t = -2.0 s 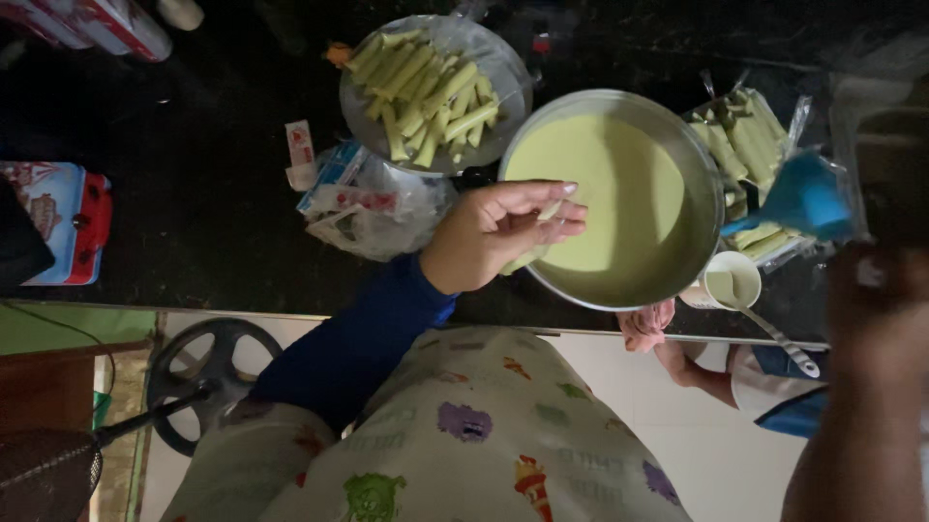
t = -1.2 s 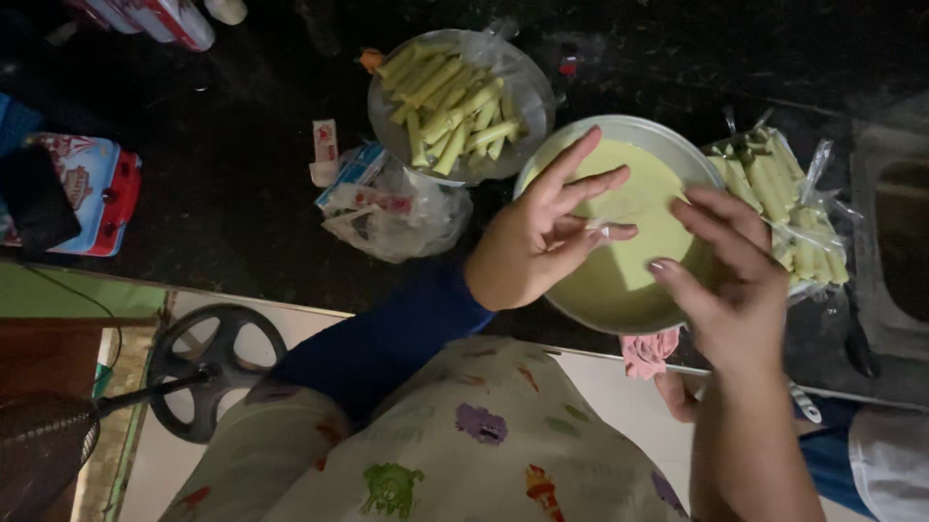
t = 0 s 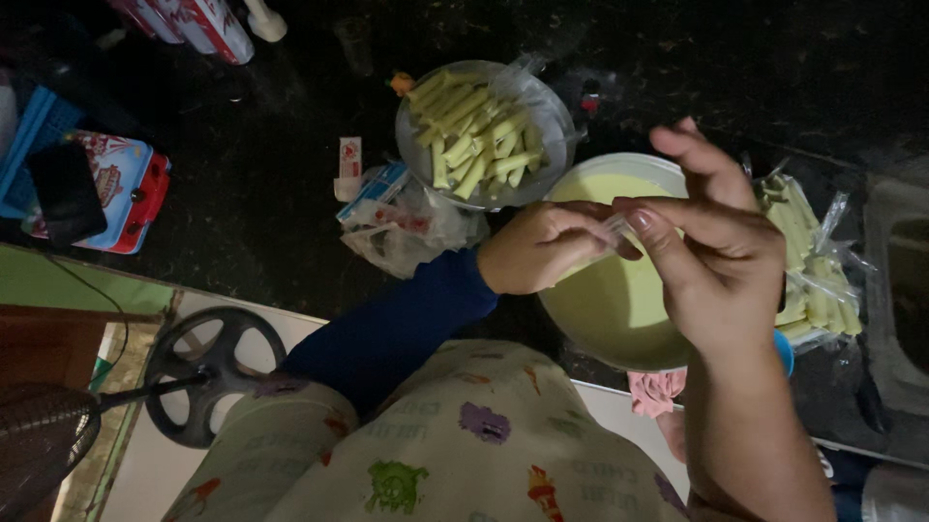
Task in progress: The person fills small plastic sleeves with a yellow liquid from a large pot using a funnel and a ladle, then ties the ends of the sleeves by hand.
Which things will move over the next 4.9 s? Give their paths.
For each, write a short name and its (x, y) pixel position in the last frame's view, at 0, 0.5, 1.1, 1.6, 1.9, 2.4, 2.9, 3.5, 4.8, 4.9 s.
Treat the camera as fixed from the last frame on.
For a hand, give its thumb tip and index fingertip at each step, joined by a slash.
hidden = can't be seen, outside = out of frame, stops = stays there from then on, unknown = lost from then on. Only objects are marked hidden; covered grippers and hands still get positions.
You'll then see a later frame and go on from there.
small plastic sleeve: (595, 244) (594, 249) (589, 246) (588, 255) (587, 268) (593, 279) (584, 299) (596, 264) (556, 226) (541, 228)
left hand: (602, 245)/(617, 248) (593, 256)/(625, 262) (584, 256)/(628, 244) (599, 237)/(629, 248) (606, 251)/(605, 275) (605, 258)/(618, 286) (611, 273)/(629, 298) (621, 236)/(641, 248) (549, 203)/(564, 178) (527, 189)/(558, 162)
right hand: (631, 219)/(630, 209) (641, 209)/(643, 193) (659, 183)/(660, 165) (674, 160)/(669, 152) (729, 159)/(722, 153) (736, 243)/(690, 188) (641, 268)/(630, 255) (633, 234)/(642, 229) (566, 273)/(582, 238) (536, 296)/(570, 243)

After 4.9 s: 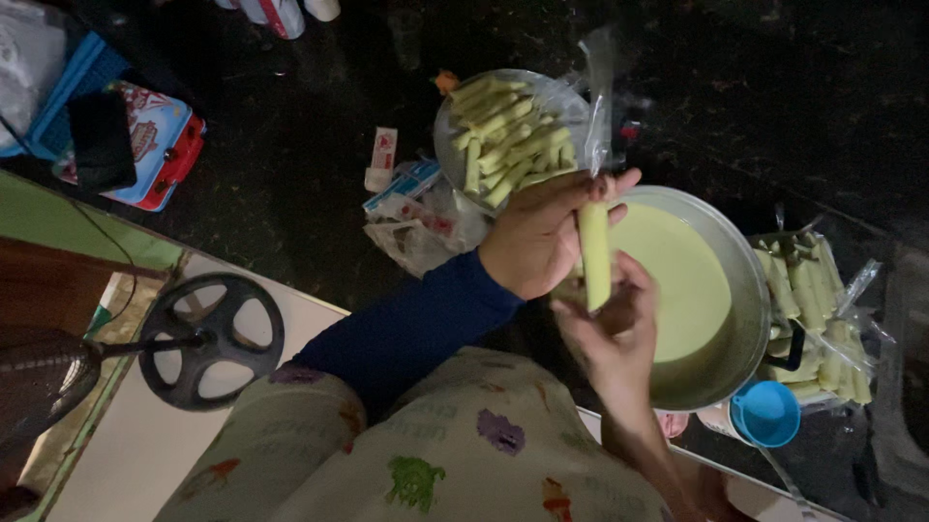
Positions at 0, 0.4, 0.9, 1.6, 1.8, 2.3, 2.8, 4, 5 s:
small plastic sleeve: (594, 246) (555, 286) (573, 295) (609, 302) (635, 295) (709, 357) (699, 339) (665, 347) (635, 350)
left hand: (587, 206)/(622, 183) (593, 225)/(602, 241) (558, 279)/(550, 288) (597, 306)/(575, 309) (614, 282)/(600, 276) (721, 376)/(725, 379) (694, 332)/(709, 328) (678, 337)/(691, 331) (642, 335)/(629, 359)
right hand: (572, 313)/(614, 264) (611, 282)/(641, 251) (657, 324)/(642, 345) (637, 316)/(649, 311) (674, 335)/(666, 342) (767, 407)/(743, 416) (677, 344)/(739, 361) (693, 349)/(706, 335) (703, 341)/(696, 338)

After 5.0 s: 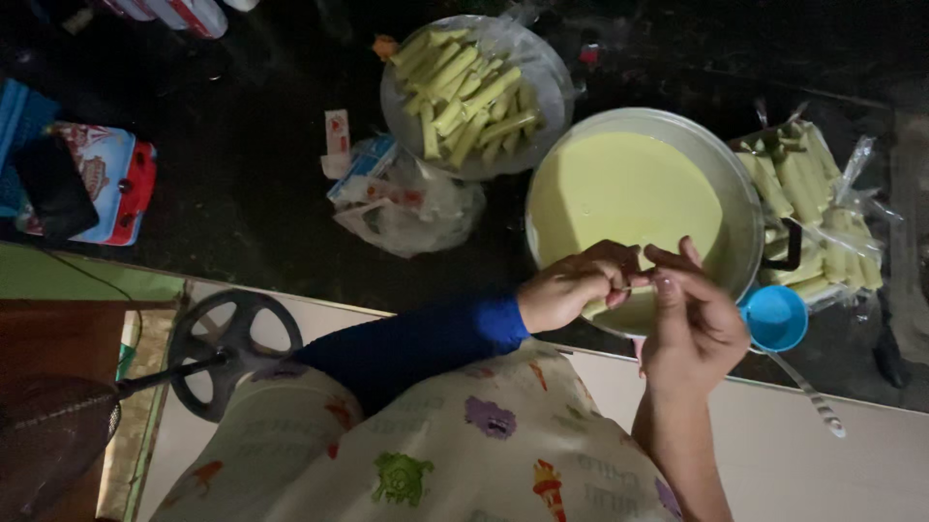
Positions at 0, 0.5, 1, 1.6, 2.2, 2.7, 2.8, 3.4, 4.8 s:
small plastic sleeve: (607, 300) (550, 295) hidden hidden hidden hidden hidden hidden hidden
small plastic sleeve: hidden hidden hidden hidden hidden (406, 166) (436, 164) (536, 261) (599, 287)
left hand: (616, 283)/(607, 310) (565, 292)/(587, 259) (482, 85)/(488, 64) (450, 200)/(446, 179) (432, 162)/(418, 168) (418, 143)/(416, 138) (447, 149)/(447, 148) (549, 245)/(550, 233) (575, 236)/(583, 236)
right hand: (666, 278)/(659, 277) (717, 264)/(708, 237) (660, 327)/(664, 305) (639, 324)/(647, 297) (605, 331)/(613, 300) (576, 323)/(581, 294) (569, 314)/(569, 285) (611, 262)/(590, 240) (626, 339)/(619, 333)

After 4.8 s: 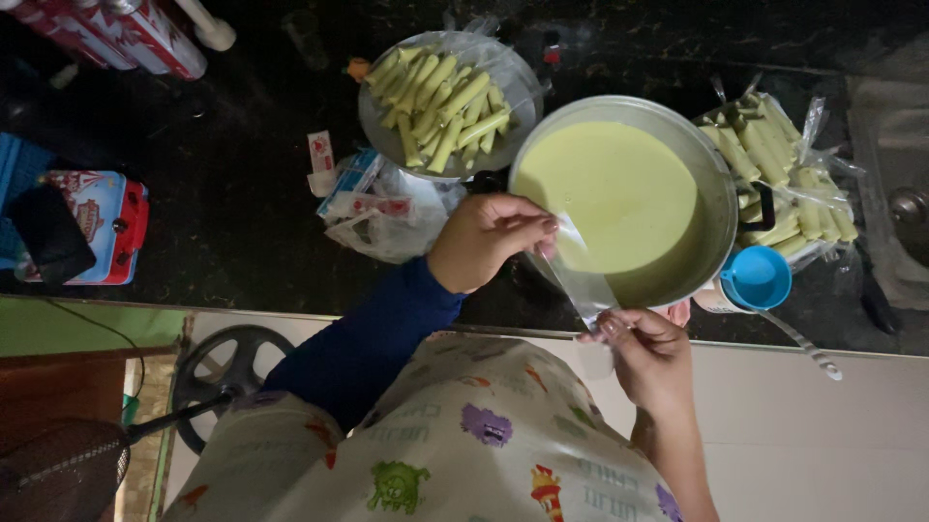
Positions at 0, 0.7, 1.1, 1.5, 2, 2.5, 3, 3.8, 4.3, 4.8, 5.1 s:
blue plastic funnel: (756, 277) (756, 277) (756, 277) (756, 277) (770, 265) (768, 269) (838, 244) (758, 263) (699, 274) (597, 224) (566, 207)
white ladle: (787, 329) (787, 329) (787, 329) (787, 329) (787, 329) (787, 329) (787, 329) (787, 329) (787, 329) (754, 323) (777, 308)
small plastic sleeve: (579, 276) (571, 314) (579, 314) (583, 320) (589, 306) (601, 286) (629, 292) (615, 313) (591, 327) (534, 298) (512, 285)
left hand: (548, 228)/(556, 228) (577, 289)/(582, 281) (590, 302)/(602, 269) (603, 293)/(622, 299) (603, 294)/(614, 288) (607, 278)/(608, 273) (614, 291)/(623, 280) (621, 319)/(636, 299) (615, 309)/(637, 311) (550, 273)/(562, 266) (522, 257)/(537, 249)
right hand: (613, 323)/(606, 318) (591, 351)/(602, 288) (597, 308)/(595, 293) (597, 323)/(593, 305) (725, 274)/(744, 270) (790, 286)/(799, 280) (897, 324)/(911, 318) (846, 350)/(869, 337) (749, 366)/(779, 372) (783, 342)/(789, 355) (846, 352)/(839, 367)

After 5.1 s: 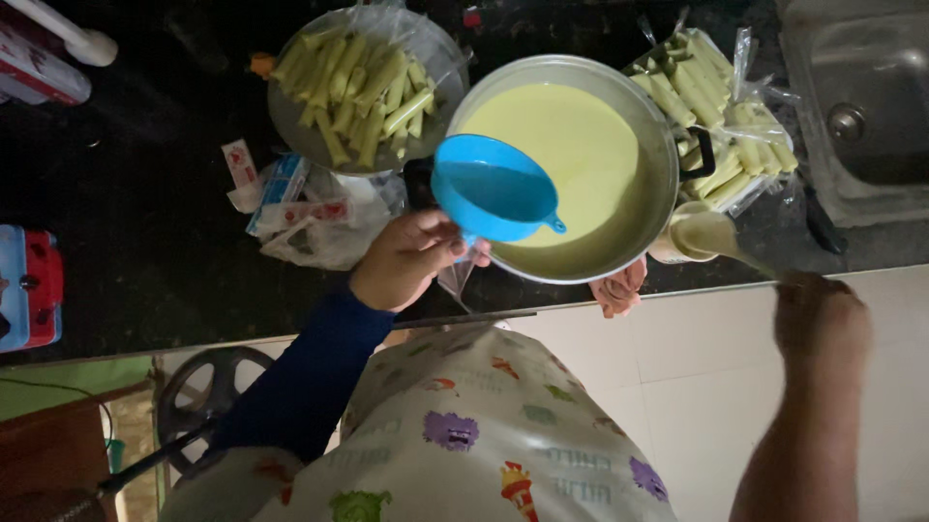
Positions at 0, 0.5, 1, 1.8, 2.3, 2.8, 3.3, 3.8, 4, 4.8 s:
blue plastic funnel: (493, 190) (469, 195) (451, 191) (489, 181) (504, 178) (482, 167) (462, 152) (463, 139) (465, 136) (488, 154)
white ladle: (730, 248) (627, 176) (580, 195) (617, 185) (617, 153) (573, 129) (603, 108) (675, 81) (630, 155) (712, 253)
small plastic sleeve: (456, 278) (440, 281) (441, 278) hidden hidden (447, 211) (437, 215) (443, 217) (441, 206) (464, 244)
left hand: (460, 248)/(475, 238) (441, 250)/(451, 239) (436, 242)/(449, 229) (467, 223)/(467, 212) (481, 216)/(483, 200) (473, 210)/(476, 193) (463, 202)/(468, 175) (467, 195)/(466, 173) (467, 193)/(467, 170) (478, 211)/(478, 192)
right hand: (798, 281)/(794, 296) (665, 220)/(664, 206) (630, 232)/(625, 220) (696, 241)/(694, 219) (746, 215)/(749, 198) (757, 230)/(769, 203) (778, 237)/(777, 212) (806, 195)/(789, 182) (700, 226)/(704, 219) (759, 307)/(759, 297)

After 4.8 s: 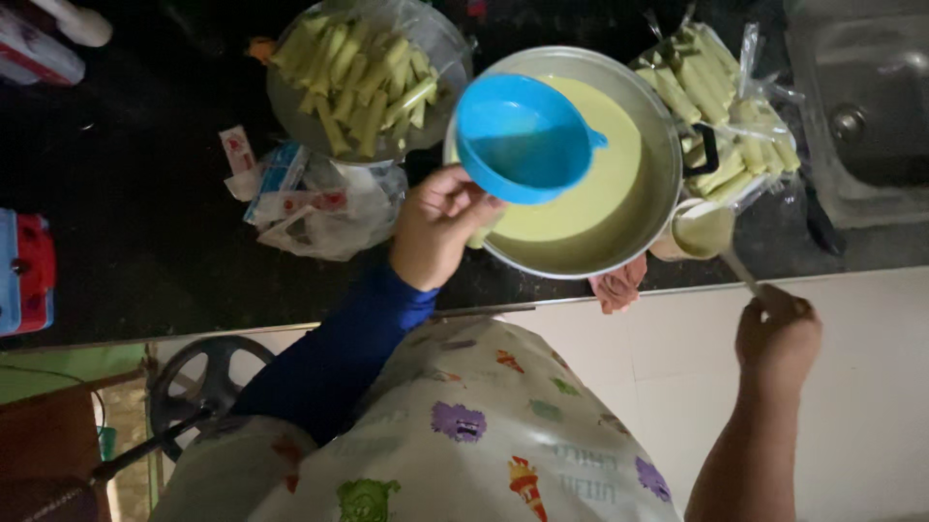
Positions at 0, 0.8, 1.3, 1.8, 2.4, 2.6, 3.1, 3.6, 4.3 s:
blue plastic funnel: (523, 139) (580, 177) (679, 139) (752, 207) (731, 222) (731, 222) (731, 222) hidden hidden
white ladle: (723, 249) (739, 273) (780, 333) stops
small plastic sleeve: (482, 232) (526, 265) (541, 251) (536, 260) (587, 238) (596, 229) (571, 226) (574, 226) (571, 236)
left hand: (498, 200)/(498, 180) (532, 246)/(543, 226) (539, 259)/(557, 223) (539, 262)/(554, 231) (575, 245)/(585, 157) (582, 239)/(580, 124) (570, 238)/(602, 194) (577, 235)/(599, 226) (561, 247)/(569, 253)
right hand: (765, 304)/(765, 294) (661, 198)/(677, 200) (759, 194)/(775, 208) (787, 243)/(788, 251) (663, 260)/(681, 223) (591, 248)/(609, 189) (590, 220)/(589, 203) (589, 218)/(593, 197) (602, 212)/(607, 192)

